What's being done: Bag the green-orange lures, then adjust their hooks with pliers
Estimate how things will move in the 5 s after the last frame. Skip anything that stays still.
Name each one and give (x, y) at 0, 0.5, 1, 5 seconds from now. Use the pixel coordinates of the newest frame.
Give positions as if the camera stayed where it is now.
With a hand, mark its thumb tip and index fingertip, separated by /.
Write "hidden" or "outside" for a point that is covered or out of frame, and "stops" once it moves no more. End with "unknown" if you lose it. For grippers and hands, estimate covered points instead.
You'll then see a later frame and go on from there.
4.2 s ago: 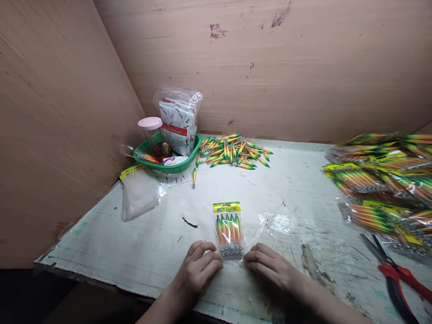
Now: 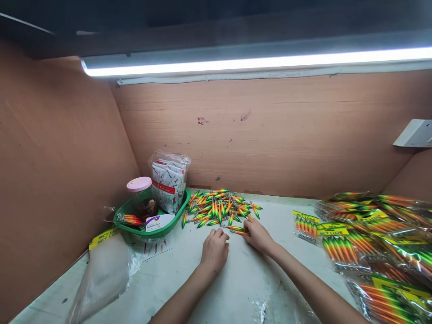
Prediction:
green-orange lure: hidden (249, 220) (276, 220) hidden
left hand: (224, 245)/(228, 242) (248, 269)/(244, 246) outside unknown
right hand: (239, 232)/(239, 226) (242, 223)/(242, 218) (269, 220)/(267, 218) unknown

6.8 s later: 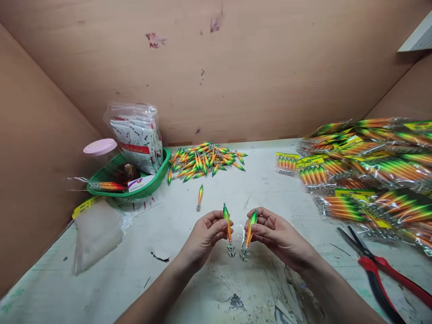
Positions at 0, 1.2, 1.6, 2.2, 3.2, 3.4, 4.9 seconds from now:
red and black pliers: (371, 262) (371, 262) hidden hidden (253, 233) (254, 234) (264, 228)
green-orange lure: (250, 229) (239, 246) stops
green-orange lure: (227, 225) (227, 229) (226, 225) (224, 222) (216, 219) (217, 218) hidden
left hand: (231, 222)/(229, 219) (235, 222)/(225, 214) (231, 223)/(220, 229) (225, 223)/(233, 222) (217, 223)/(226, 215) (218, 224)/(226, 214) (203, 166)/(197, 162)
right hand: (252, 225)/(248, 219) (240, 230)/(242, 231) unknown

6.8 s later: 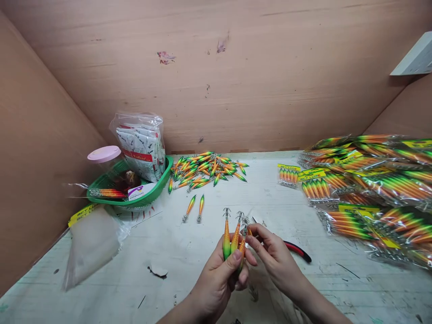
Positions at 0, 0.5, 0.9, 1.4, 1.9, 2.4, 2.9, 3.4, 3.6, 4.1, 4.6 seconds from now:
green-orange lure: (226, 241) (221, 237) (220, 238) (211, 233) (208, 236) (184, 221) (189, 223) (196, 231) (194, 231) (182, 224) (200, 229)
green-orange lure: (235, 239) (229, 236) (228, 236) (217, 230) (211, 232) (181, 216) (187, 220) (190, 227) (193, 227) (209, 213) (210, 208)
green-orange lure: (242, 249) (234, 256) (234, 261) (229, 241) (228, 238) (219, 226) (212, 215) (206, 206) stops
green-orange lure: (249, 233) (254, 238) (256, 242) (251, 249) (238, 246) (221, 216) (219, 208) stops
left hand: (242, 250)/(245, 247) (231, 244)/(236, 252) (231, 245)/(237, 252) (226, 239)/(228, 239) (220, 242)/(222, 230) (191, 220)/(198, 217) (195, 226)/(204, 222) (200, 236)/(215, 240) (197, 232)/(208, 231) (191, 222)/(194, 232) (197, 229)/(208, 244)
right hand: (246, 233)/(244, 242) (255, 240)/(246, 247) (259, 242)/(250, 249) (247, 245)/(241, 240) (223, 243)/(223, 247) (214, 209)/(215, 215) (210, 209)/(205, 209) (198, 233)/(200, 232) (206, 222)/(209, 227) (216, 211)/(215, 216) (214, 204)/(218, 209)

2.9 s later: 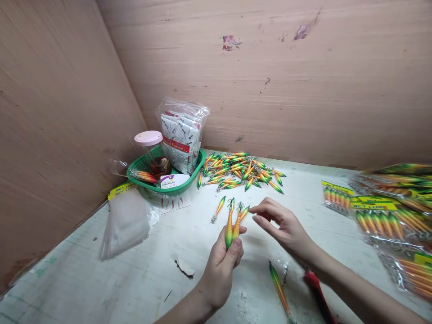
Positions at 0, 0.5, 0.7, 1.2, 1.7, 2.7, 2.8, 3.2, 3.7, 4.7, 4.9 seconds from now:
red and black pliers: (312, 280) (312, 280) (312, 280) (312, 280) (312, 280) (329, 292) (320, 302) (315, 300) (318, 301) (332, 316) (331, 317)
green-orange lure: (229, 229) (239, 241) (236, 241) (221, 228) (241, 239) (254, 254) (257, 258) (259, 262) (260, 265) (267, 273) (265, 272)
green-orange lure: (236, 229) (250, 242) (259, 246) (248, 222) (249, 217) (263, 219) stops
green-orange lure: (248, 225) (241, 212) stops
left hand: (239, 236)/(244, 232) (248, 251)/(260, 258) (241, 244)/(249, 244) (234, 229)/(231, 240) (241, 239)/(248, 259) (258, 258)/(261, 266) (260, 262)/(264, 265) (259, 268)/(265, 265) (261, 272)/(269, 262) (267, 279)/(275, 280) (266, 279)/(273, 276)
right hand: (253, 219)/(244, 217) (252, 249)/(249, 246) (260, 238)/(260, 243) (251, 221)/(248, 225) (249, 212)/(251, 218) (324, 302)/(325, 301) (319, 309)/(321, 315) (315, 311)/outside (317, 313)/(320, 323) outside outside

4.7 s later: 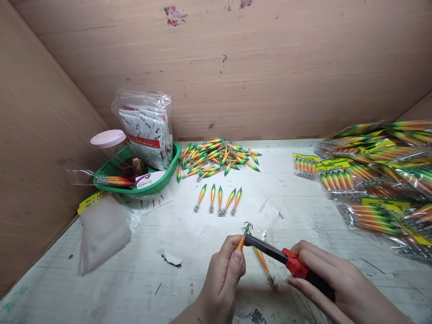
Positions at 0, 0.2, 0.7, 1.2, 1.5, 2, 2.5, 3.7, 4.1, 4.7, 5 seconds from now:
red and black pliers: (294, 264) (292, 265) (292, 266) (288, 261) (285, 257) (279, 254) (281, 253) (278, 255) (277, 252) (288, 260) (293, 262)
green-orange lure: (241, 244) (240, 244) (240, 244) (238, 243) (238, 242) (234, 241) (233, 240) (233, 242) (229, 240) (236, 244) (236, 245)
left hand: (239, 249)/(250, 248) (238, 250)/(249, 245) (237, 253)/(248, 239) (236, 251)/(246, 237) (236, 253)/(244, 235) (233, 252)/(243, 235) (230, 251)/(240, 232) (232, 250)/(243, 238) (228, 247)/(239, 241) (233, 254)/(241, 232) (234, 258)/(241, 234)
right hand: (291, 273)/(297, 283) (290, 275)/(295, 285) (290, 279)/(296, 287) (287, 276)/(290, 281) (287, 272)/(290, 279) (280, 268)/(286, 277) (283, 265)/(286, 274) (281, 269)/(288, 278) (280, 266)/(283, 276) (288, 269)/(293, 278) (291, 266)/(302, 282)

